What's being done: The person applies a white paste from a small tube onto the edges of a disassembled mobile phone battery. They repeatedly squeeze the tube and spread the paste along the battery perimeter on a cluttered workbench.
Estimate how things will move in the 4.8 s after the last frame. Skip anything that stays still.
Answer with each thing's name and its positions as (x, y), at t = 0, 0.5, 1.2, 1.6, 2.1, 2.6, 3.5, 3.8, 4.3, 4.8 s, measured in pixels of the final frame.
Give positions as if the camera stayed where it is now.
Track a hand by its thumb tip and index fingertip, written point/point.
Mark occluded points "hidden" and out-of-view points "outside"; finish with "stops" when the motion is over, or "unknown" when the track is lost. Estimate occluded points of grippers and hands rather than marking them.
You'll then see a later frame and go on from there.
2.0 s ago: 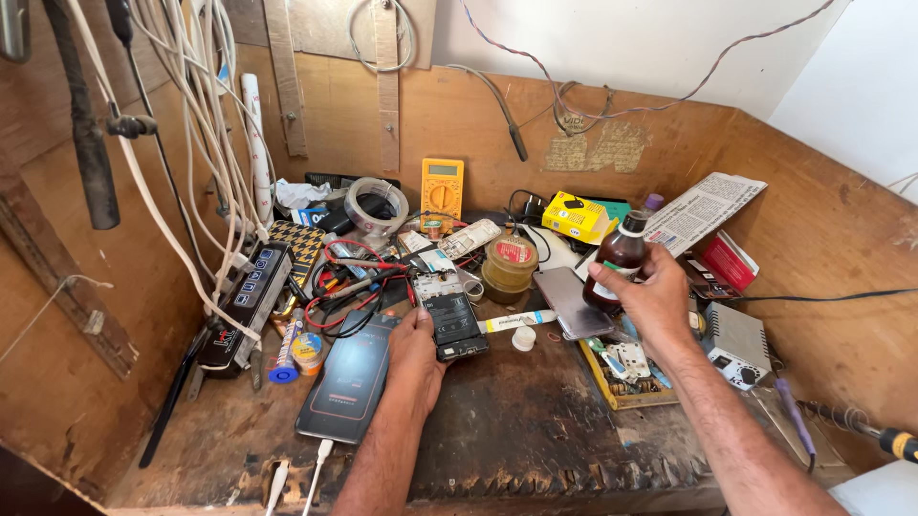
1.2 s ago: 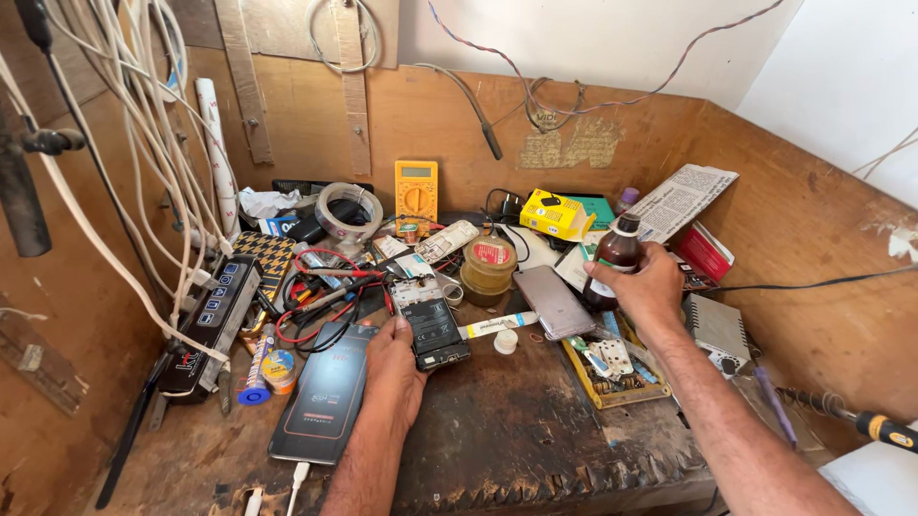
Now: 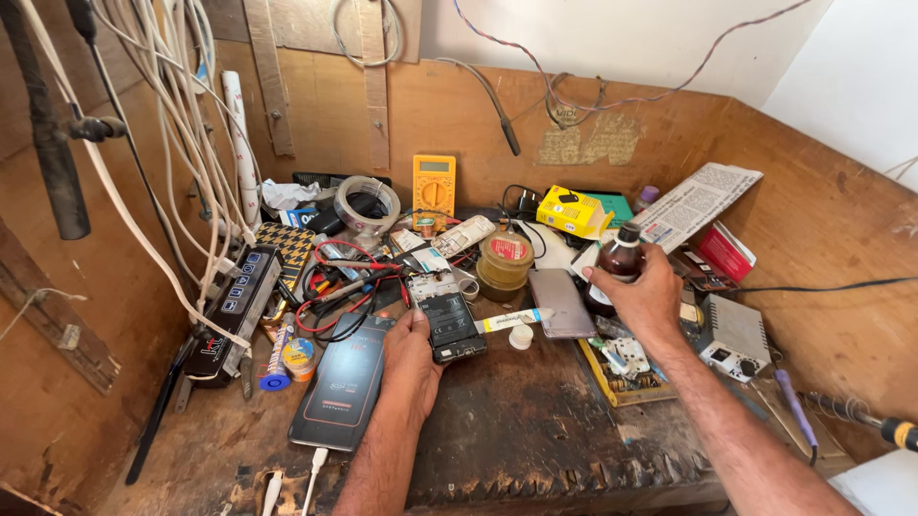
slim white tube with yellow band: (514, 320) (514, 320) (514, 320) (514, 320) (495, 325) (489, 329) (490, 330) (489, 325) (486, 338) (480, 342)
left hand: (419, 312)/(442, 308) (418, 312)/(441, 308) (421, 311)/(444, 309) (424, 313)/(447, 310) (429, 298)/(443, 293) (421, 300)/(441, 294) (420, 301)/(441, 295) (419, 299)/(441, 293) (447, 267)/(448, 274) (435, 270)/(444, 271)
right hand: (590, 273)/(629, 253) (585, 278)/(630, 253) (563, 282)/(583, 260) (503, 330)/(519, 327) (499, 328)/(516, 329) (491, 327)/(501, 335) (490, 330)/(498, 343) (496, 327)/(510, 334) (480, 341)/(499, 344) (473, 344)/(490, 345)

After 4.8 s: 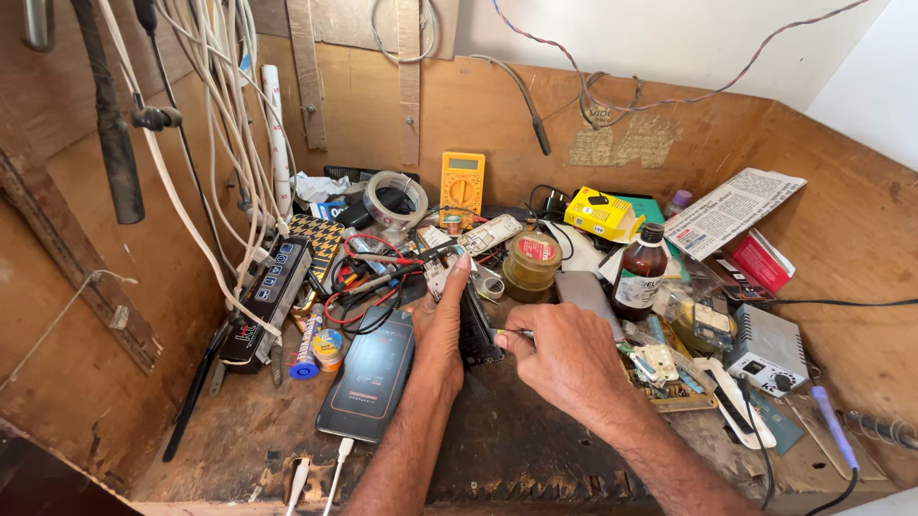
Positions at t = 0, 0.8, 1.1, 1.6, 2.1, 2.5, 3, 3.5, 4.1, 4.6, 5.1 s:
slim white tube with yellow band: (508, 337) (523, 331) (521, 340) (517, 348) (511, 351) (508, 357) (536, 377) (531, 377) (532, 374) (530, 371) (508, 369)
left hand: (462, 264)/(469, 265) (461, 266)/(490, 281) (434, 269)/(494, 286) (423, 274)/(489, 285) (413, 280)/(474, 274) (406, 282)/(468, 278) (408, 280)/(475, 274) (415, 280)/(478, 272) (409, 282)/(476, 280) (416, 277)/(489, 292) (397, 289)/(461, 277)
right hand: (498, 339)/(515, 341) (521, 330)/(530, 346) (521, 340)/(531, 356) (520, 343)/(528, 365) (513, 348)/(519, 367) (509, 354)/(510, 378) (529, 361)/(530, 384) (520, 360)/(520, 381) (520, 358)/(523, 379) (516, 354)/(521, 374) (500, 352)/(504, 377)

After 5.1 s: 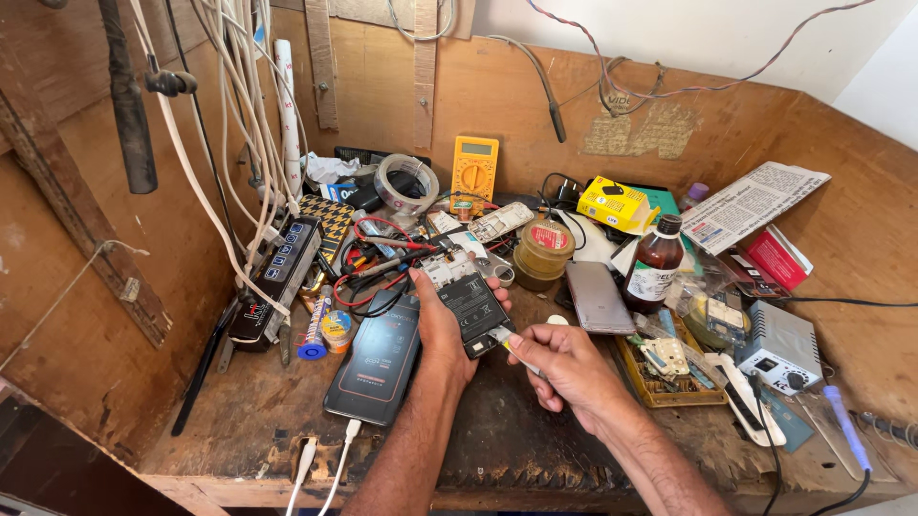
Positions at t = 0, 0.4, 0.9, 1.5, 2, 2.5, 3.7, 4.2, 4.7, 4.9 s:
disassembled phone with black battery: (469, 302) (467, 303) (479, 304) (486, 308) (495, 315) (495, 316) stops
slim white tube with yellow band: (522, 355) (515, 352) (529, 349) (546, 311) (540, 304) (529, 310) (528, 322) (533, 337) (543, 350) (542, 354)
left hand: (410, 272)/(475, 262) (410, 274)/(472, 256) (425, 268)/(499, 276) (434, 266)/(494, 268) (449, 267)/(480, 264) (451, 269)/(482, 267) (449, 271)/(484, 270) (454, 268)/(496, 271) stops
right hand: (513, 338)/(516, 364) (510, 342)/(512, 365) (532, 345)/(540, 370) (540, 307)/(537, 313) (532, 302)/(536, 286) (522, 311)/(518, 299) (528, 323)/(527, 322) (530, 335)/(534, 337) (526, 336)/(533, 344) (526, 339)/(534, 347)

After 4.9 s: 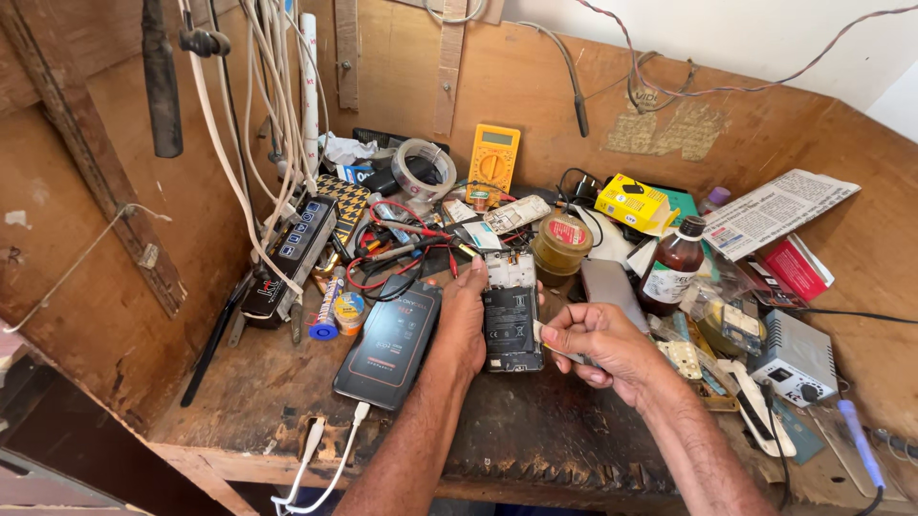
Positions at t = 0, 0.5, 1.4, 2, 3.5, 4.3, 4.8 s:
slim white tube with yellow band: (559, 348) (567, 352) (564, 353) (563, 361) (555, 366) (579, 337) (556, 317)
left hand: (477, 255)/(520, 266) (482, 257)/(515, 269) (489, 261)/(529, 276) (490, 261)/(526, 275) (488, 251)/(527, 278) (446, 245)/(521, 265) (459, 246)/(529, 258)
right hand: (545, 332)/(551, 341) (554, 341)/(563, 347) (552, 339)/(556, 347) (547, 342)/(553, 348) (539, 350)/(550, 357) (570, 330)/(576, 334) (552, 318)/(555, 317)

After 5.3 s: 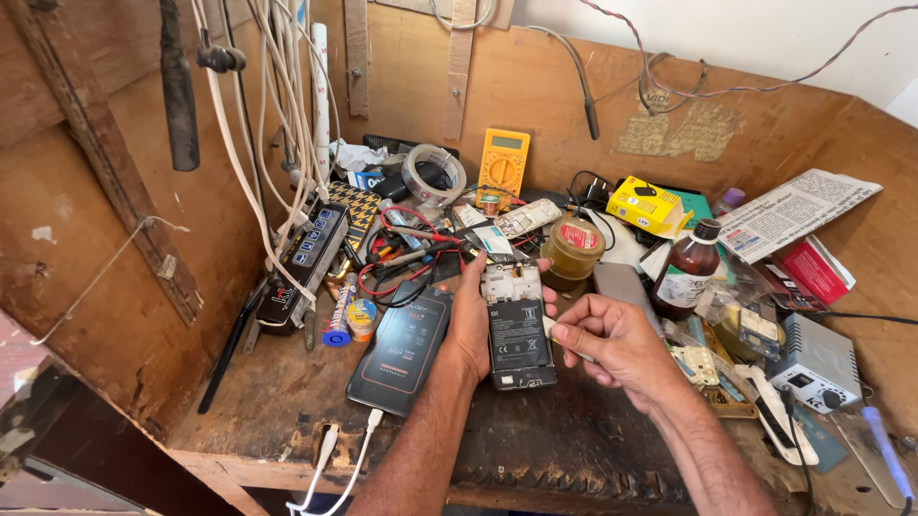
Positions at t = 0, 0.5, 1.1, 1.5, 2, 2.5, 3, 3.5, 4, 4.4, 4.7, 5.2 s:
disassembled phone with black battery: (518, 325) (520, 331) (519, 333) (521, 335) (520, 336) (522, 330) (523, 326) (516, 331) (520, 297) stops
slim white tube with yellow band: (558, 331) (559, 334) (555, 334) (558, 331) (559, 334) (576, 344) (587, 331) (580, 346) (617, 368) (617, 368) hidden hidden
left hand: (480, 254)/(545, 263) (489, 257)/(557, 272) (488, 260)/(544, 281) (511, 260)/(540, 281) (514, 261)/(538, 280) (475, 250)/(544, 272) (483, 253)/(546, 265) (477, 268)/(519, 261) (477, 242)/(519, 245) stops
right hand: (557, 329)/(563, 333) (556, 334)/(566, 336) (529, 331)/(543, 354) (529, 334)/(532, 343) (524, 336)/(533, 330) (568, 340)/(576, 343) (588, 310)/(579, 321) (555, 321)/(556, 313) (520, 305)/(540, 286) (513, 305)/(542, 294) (512, 305)/(533, 289) (512, 310)/(537, 296)

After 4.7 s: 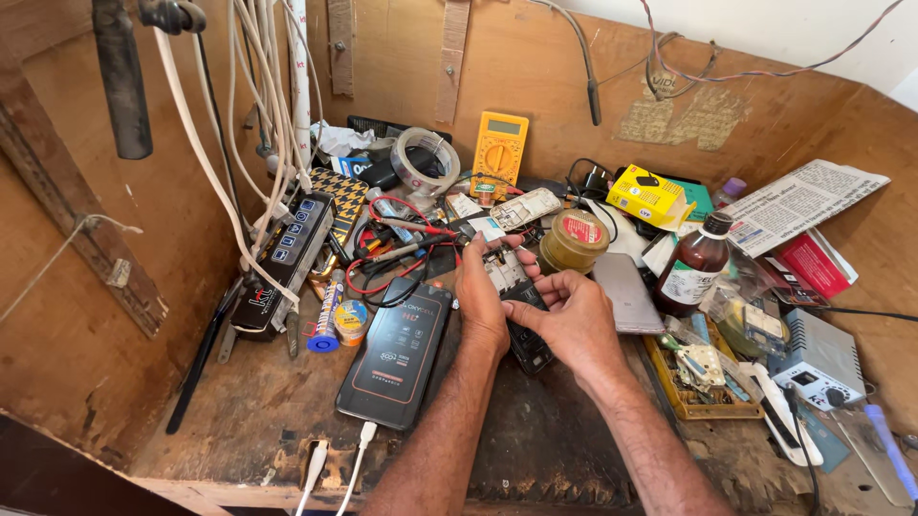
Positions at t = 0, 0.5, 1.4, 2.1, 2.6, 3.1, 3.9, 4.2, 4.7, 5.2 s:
slim white tube with yellow band: hidden hidden hidden (584, 350) (589, 355) (569, 363) (553, 351) (555, 349) stops
left hand: (474, 238)/(514, 239) (471, 239)/(513, 242) (466, 240)/(513, 246) (461, 237)/(509, 240) (454, 239)/(514, 231) (452, 238)/(508, 231) (461, 235)/(510, 234) (449, 230)/(498, 233) (436, 236)/(485, 222) (436, 233)/(485, 221)
right hand: (507, 307)/(530, 290) (507, 312)/(533, 297) (507, 314)/(539, 300) (574, 354)/(593, 348) (578, 358)/(589, 356) (571, 359)/(568, 377) (550, 345)/(565, 359) (550, 341)/(559, 350) (551, 334)/(561, 340) (549, 334)/(559, 342)

